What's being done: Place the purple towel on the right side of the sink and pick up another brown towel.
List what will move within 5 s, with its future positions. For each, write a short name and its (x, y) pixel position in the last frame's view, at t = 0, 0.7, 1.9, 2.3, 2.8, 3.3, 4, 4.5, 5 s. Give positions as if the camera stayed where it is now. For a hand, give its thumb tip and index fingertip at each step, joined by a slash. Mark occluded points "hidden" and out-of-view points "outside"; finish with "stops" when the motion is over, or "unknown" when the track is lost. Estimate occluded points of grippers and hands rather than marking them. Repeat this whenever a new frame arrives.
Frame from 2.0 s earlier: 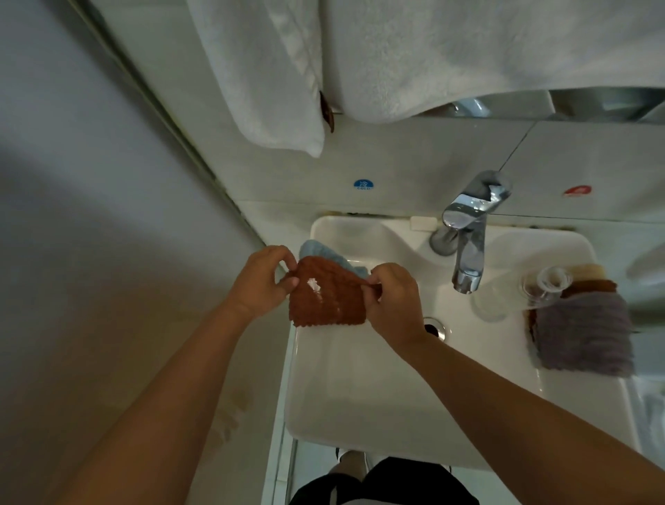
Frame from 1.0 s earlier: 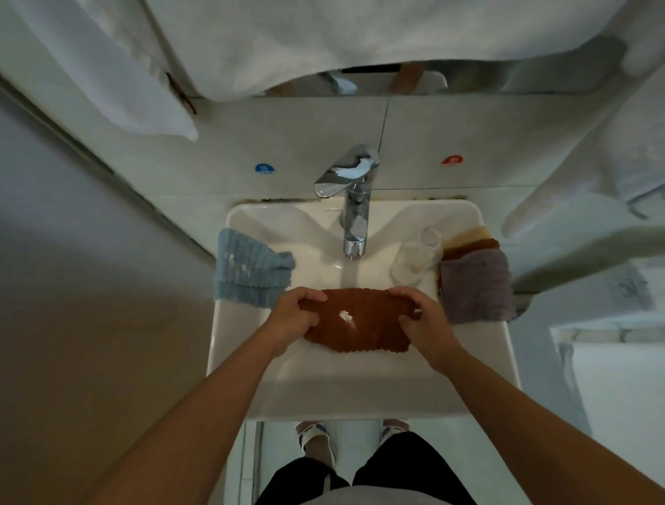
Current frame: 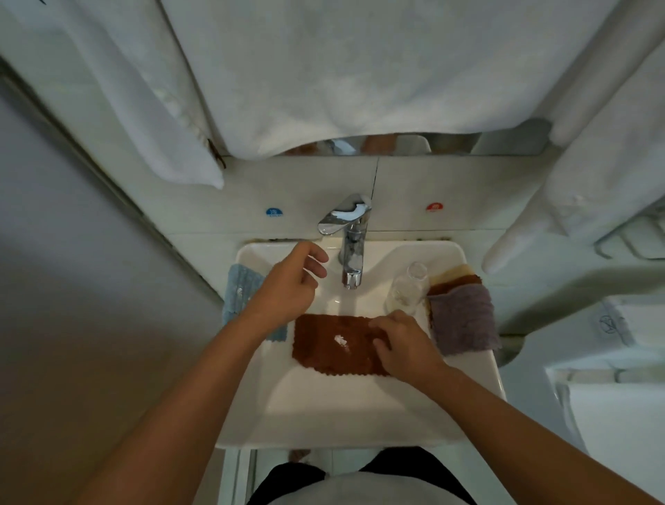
brown towel with white stain: (341, 345) (344, 346) (345, 345) (348, 344) (348, 374) (350, 380) (364, 379) (347, 379) (321, 381)
left hand: (300, 286)/(324, 265) (320, 267)/(332, 234) (325, 253)/(335, 231) (307, 341)/(318, 337) (324, 385)/(319, 382) (338, 391)/(315, 350) (350, 395)/(328, 344) (312, 392)/(303, 343) (283, 395)/(283, 341)
right hand: (378, 341)/(370, 323) (379, 332)/(371, 322) (386, 338)/(377, 334) (379, 364)/(370, 342) (374, 390)/(368, 372) (367, 392)/(367, 352) (386, 392)/(388, 350) (380, 394)/(380, 352) (353, 403)/(357, 356)

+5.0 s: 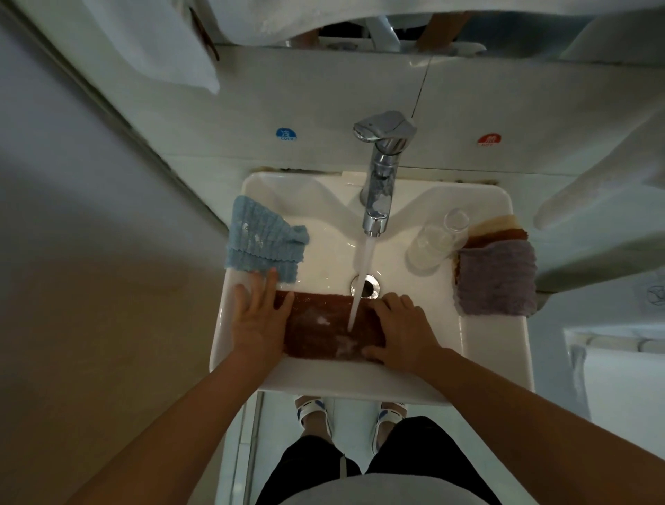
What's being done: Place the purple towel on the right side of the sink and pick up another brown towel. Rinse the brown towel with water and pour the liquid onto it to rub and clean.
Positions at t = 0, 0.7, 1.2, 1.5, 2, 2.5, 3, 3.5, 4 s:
brown towel with white stain: (329, 327) (363, 327) (356, 324) (356, 323) (362, 323) (371, 320) (371, 317) (334, 304) (340, 312)
chrome faucet lever: (384, 127) (384, 127) (385, 127) (381, 136) (374, 140) stops
clear plastic bottle: (435, 242) (435, 242) (435, 242) (435, 242) (435, 242) (435, 242) (436, 245) (409, 282) (401, 269)
left hand: (289, 337)/(292, 284) (322, 327)/(316, 277) (336, 200)/(357, 113) (344, 216)/(348, 133) (329, 330)/(313, 293) (316, 325)/(325, 301) (331, 325)/(345, 300) (328, 317)/(337, 271) (332, 313)/(342, 255)
right hand: (362, 352)/(370, 305) (392, 349)/(399, 305) (388, 349)/(398, 303) (389, 348)/(398, 301) (389, 343)/(398, 298) (419, 265)/(464, 247) (409, 255)/(437, 232) (413, 311)/(415, 253) (419, 290)/(410, 234)

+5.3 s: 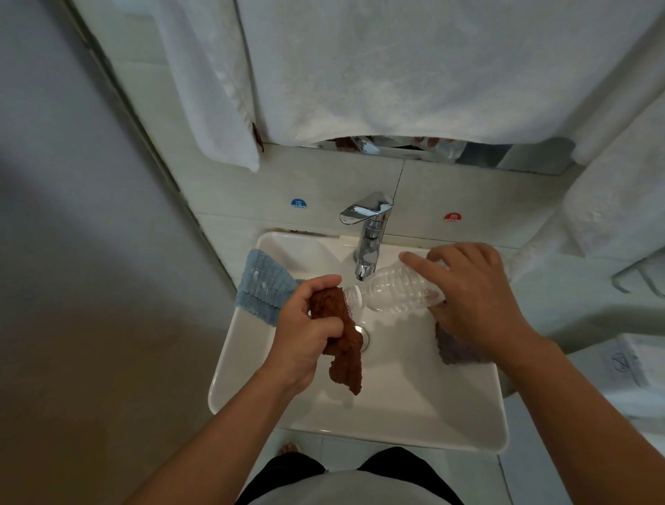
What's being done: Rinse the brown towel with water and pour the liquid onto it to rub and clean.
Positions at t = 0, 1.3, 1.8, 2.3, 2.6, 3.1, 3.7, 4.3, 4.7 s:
clear plastic bottle: (398, 289) (401, 285) (394, 297) (415, 297) (414, 294) stops
left hand: (343, 337)/(345, 283) (346, 329)/(346, 274) (339, 326)/(338, 270) (329, 335)/(329, 283) (327, 337)/(327, 288) (334, 323)/(334, 279) (312, 329)/(316, 295) (322, 300)/(327, 305) (344, 309)/(351, 319)
right hand: (431, 299)/(413, 255) (437, 291)/(415, 249) (408, 321)/(402, 271) (396, 315)/(414, 294) (394, 310)/(421, 291) (361, 321)/(341, 323) (366, 324)/(370, 306) (361, 305)/(354, 307) (361, 306)/(362, 308)

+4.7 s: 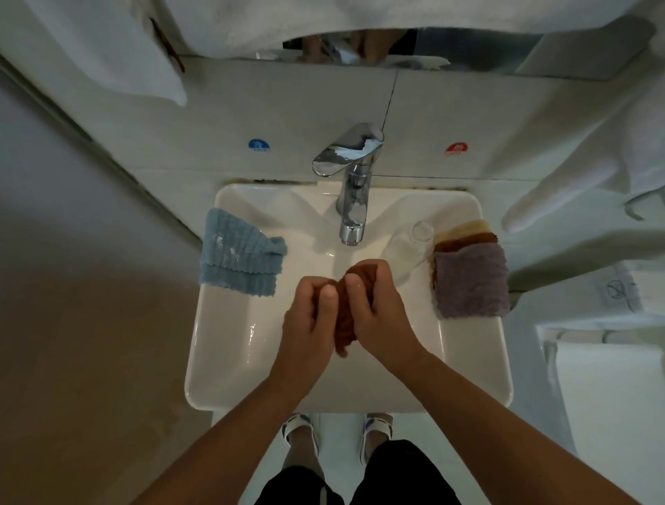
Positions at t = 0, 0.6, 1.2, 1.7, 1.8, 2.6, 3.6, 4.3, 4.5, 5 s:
brown towel with white stain: (344, 310) (340, 290) (339, 289) (351, 286) (336, 281) (349, 288) (327, 272) (336, 280) (337, 281) (355, 287)
left hand: (330, 283)/(340, 292) (326, 268)/(340, 282) (329, 268)/(340, 280) (334, 263)/(350, 280) (320, 255)/(335, 269) (323, 284)/(311, 280) (311, 258)/(317, 269) (322, 254)/(326, 265) (322, 255)/(327, 266) (342, 258)/(349, 270)
right hand: (349, 276)/(351, 276) (347, 272)/(343, 284) (346, 272)/(343, 284) (356, 253)/(353, 265) (341, 273)/(339, 286) (386, 287)/(385, 267) (325, 281)/(329, 282) (337, 268)/(342, 274) (338, 278)/(341, 284) (362, 250)/(360, 261)

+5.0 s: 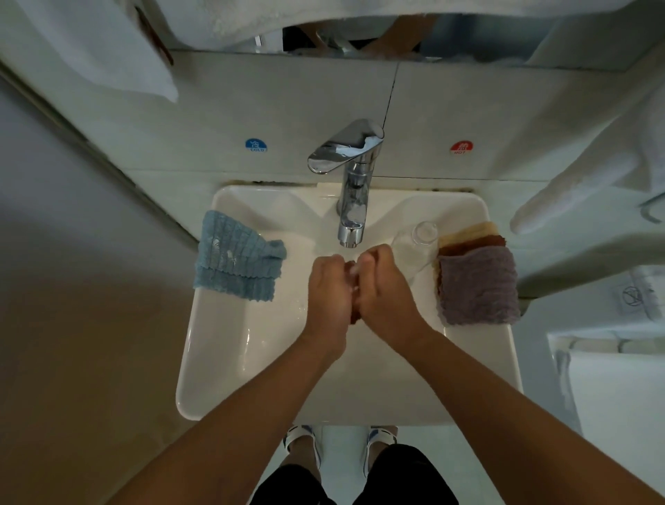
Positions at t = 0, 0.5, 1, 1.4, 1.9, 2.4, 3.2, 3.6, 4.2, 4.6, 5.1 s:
brown towel with white stain: (354, 292) (342, 272) (347, 299) (343, 304) (337, 269) (340, 293) (346, 303) (340, 302) (344, 295) (341, 283) (354, 295)
left hand: (341, 262)/(348, 274) (328, 245)/(335, 258) (332, 258)/(336, 269) (328, 265)/(335, 275) (326, 253)/(330, 266) (326, 264)/(330, 279) (330, 296)/(309, 266) (300, 278)/(297, 283) (323, 261)/(339, 273) (321, 262)/(334, 268) (342, 260)/(354, 274)
right hand: (361, 253)/(360, 264) (341, 279)/(340, 288) (349, 267)/(347, 281) (343, 276)/(342, 291) (342, 273)/(340, 283) (347, 272)/(346, 285) (379, 306)/(388, 288) (388, 305)/(379, 277) (370, 270)/(363, 270) (345, 275)/(345, 273) (364, 259)/(357, 269)

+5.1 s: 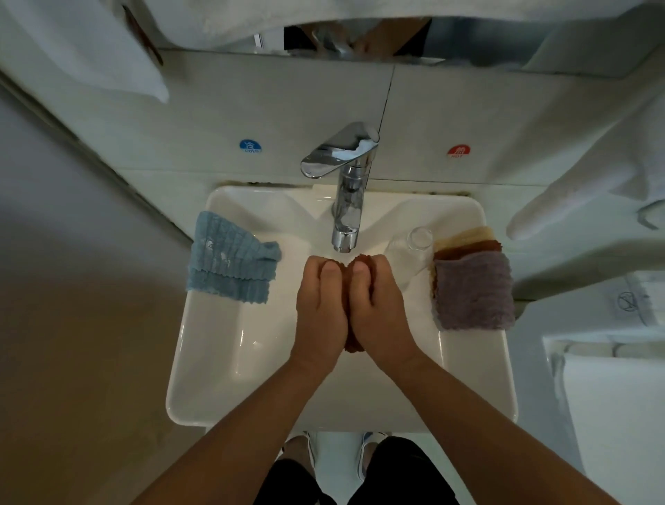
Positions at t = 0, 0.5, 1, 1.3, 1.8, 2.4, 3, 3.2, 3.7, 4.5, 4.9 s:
brown towel with white stain: (348, 300) (350, 311) (351, 297) (343, 293) (337, 298) (339, 304) (336, 301) (347, 293) (332, 297) (328, 294) (347, 287)
left hand: (336, 265)/(348, 279) (330, 278)/(347, 287) (337, 277)/(353, 284) (328, 266)/(339, 272) (324, 267)/(334, 280) (327, 268)/(333, 277) (321, 267)/(331, 275) (330, 278)/(341, 284) (312, 266)/(324, 277) (315, 262)/(328, 273) (332, 277)/(345, 286)
right hand: (358, 264)/(352, 274) (361, 282)/(369, 269) (361, 275)/(362, 266) (355, 274)/(351, 280) (343, 280)/(341, 288) (344, 284)/(341, 296) (347, 286)/(341, 302) (359, 261)/(352, 275) (341, 282)/(338, 303) (336, 277)/(333, 300) (358, 258)/(351, 276)

